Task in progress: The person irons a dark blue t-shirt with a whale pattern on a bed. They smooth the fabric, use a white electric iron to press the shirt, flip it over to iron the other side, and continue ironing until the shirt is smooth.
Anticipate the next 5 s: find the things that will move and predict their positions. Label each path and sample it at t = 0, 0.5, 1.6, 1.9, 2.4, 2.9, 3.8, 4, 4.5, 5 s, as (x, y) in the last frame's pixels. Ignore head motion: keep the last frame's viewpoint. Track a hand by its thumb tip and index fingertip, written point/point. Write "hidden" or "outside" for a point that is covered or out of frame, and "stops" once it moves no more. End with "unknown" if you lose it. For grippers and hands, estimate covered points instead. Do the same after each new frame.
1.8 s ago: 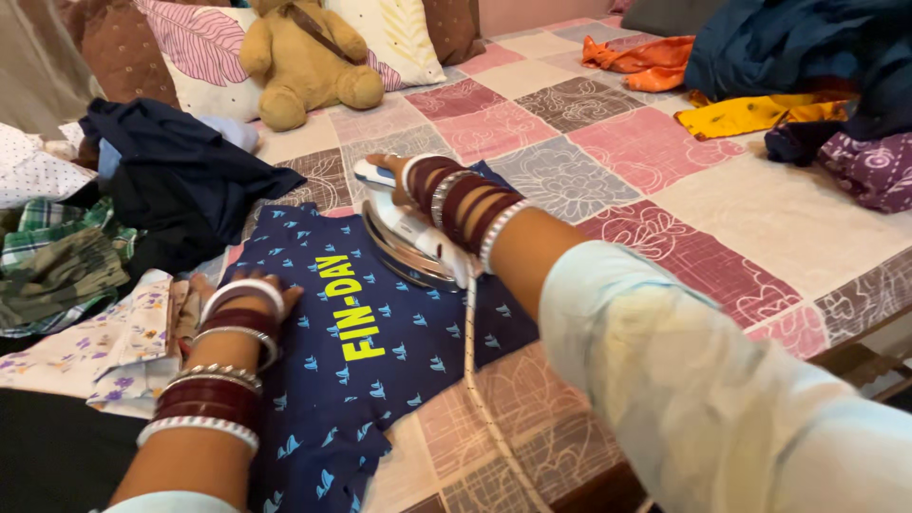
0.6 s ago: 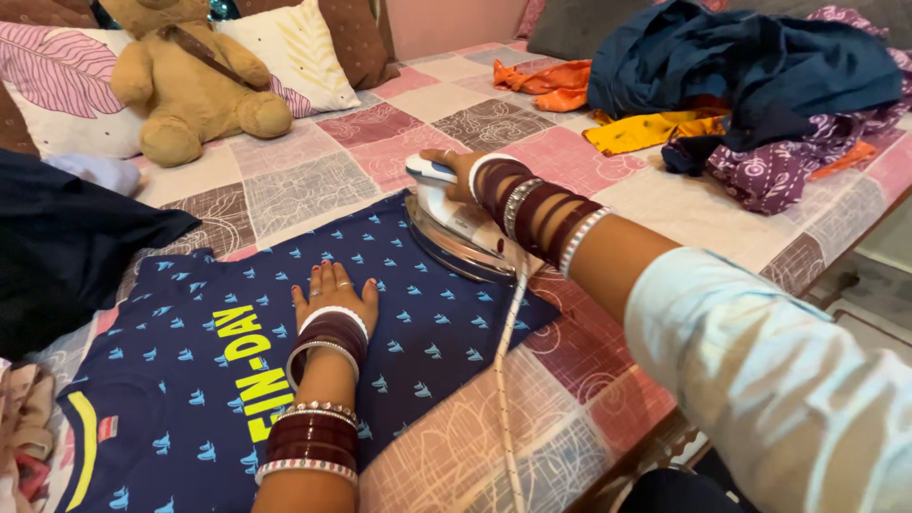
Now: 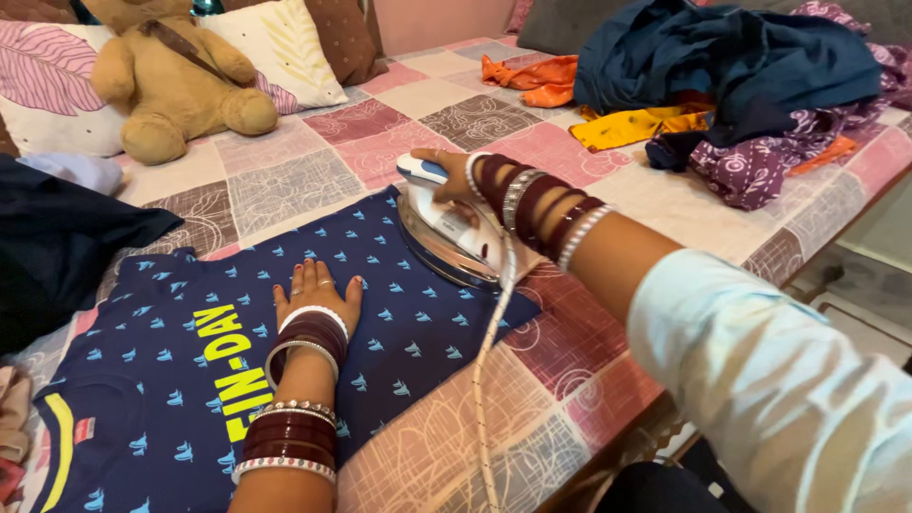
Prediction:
white electric iron: (453, 228) (449, 223) (347, 355) (329, 358) (393, 369) (435, 326) (474, 268) (491, 276) (574, 194) (566, 206)
left hand: (354, 278)/(317, 259) (363, 282)/(324, 263) (176, 369)/(138, 352) (186, 363)/(144, 349) (175, 370)/(113, 365) (355, 283)/(322, 274) (387, 314)/(348, 292) (387, 317)/(348, 294) (392, 317)/(351, 294) (190, 315)/(190, 311)
right hand: (440, 202)/(418, 151) (427, 200)/(408, 149) (289, 320)/(283, 249) (248, 309)/(275, 237) (349, 326)/(318, 259) (404, 281)/(382, 220) (447, 230)/(431, 181) (458, 234)/(443, 183) (507, 219)/(472, 205) (476, 226)/(460, 212)

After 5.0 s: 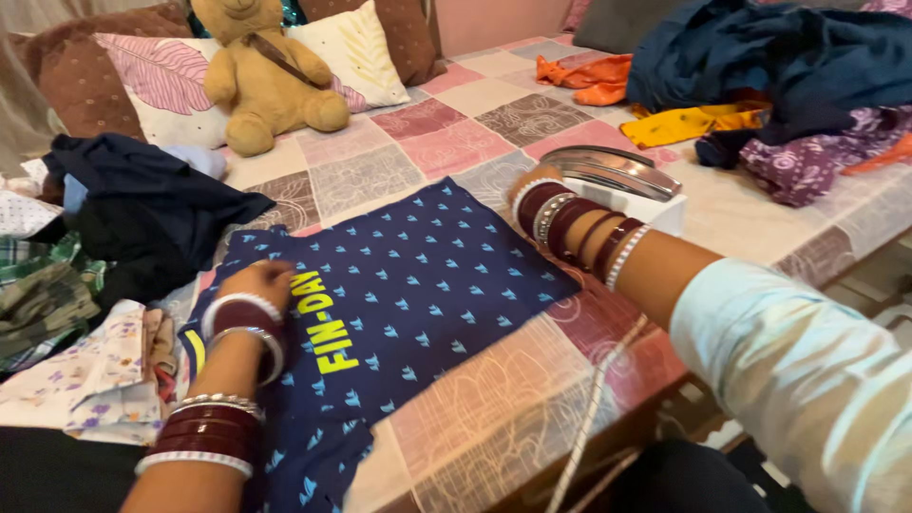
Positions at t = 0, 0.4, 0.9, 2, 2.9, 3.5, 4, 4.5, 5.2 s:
white electric iron: (613, 192) (614, 205) (614, 205) (614, 205) (614, 205) (614, 205) (613, 203) (435, 309) (264, 387)
dark blue whale-pattern t-shirt: (373, 316) (357, 317) (342, 285) (343, 334) (351, 324) (331, 298) stops
left hand: (290, 272)/(288, 270) (232, 308)/(193, 315) (198, 257)/(169, 252) (280, 477)/(295, 439) (306, 485)/(299, 469) (381, 450)/(371, 377) (384, 459)/(370, 385) (189, 356)/(194, 346) (37, 370)/(148, 321)
right hand: (527, 209)/(513, 196) (440, 209)/(448, 181) (441, 164)/(436, 155) (341, 422)/(323, 417) (349, 455)/(341, 436) (554, 269)/(552, 256) (581, 240)/(581, 225) (428, 288)/(422, 292) (236, 366)/(170, 316)

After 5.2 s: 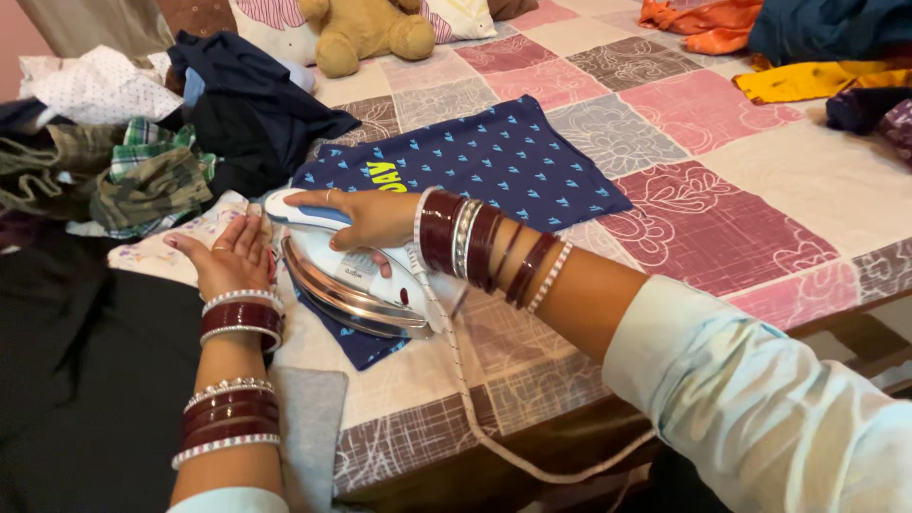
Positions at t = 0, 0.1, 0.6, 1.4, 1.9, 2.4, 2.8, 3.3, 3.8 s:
white electric iron: (356, 274) (363, 282) (359, 296) (362, 313) (384, 343) (368, 325) (363, 316) (446, 249) (407, 228)
left hand: (167, 237)/(248, 215) (169, 240)/(248, 217) (170, 241)/(253, 212) (187, 239)/(260, 217) (191, 241)/(262, 217) (194, 240)/(264, 218) (199, 238)/(267, 218) (315, 251)/(303, 232) (288, 245)/(285, 232)
right hand: (336, 250)/(284, 196) (350, 259)/(292, 204) (340, 263)/(291, 210) (326, 286)/(293, 216) (375, 316)/(322, 243) (348, 296)/(297, 227) (353, 284)/(297, 220) (439, 228)/(384, 180) (400, 215)/(334, 177)

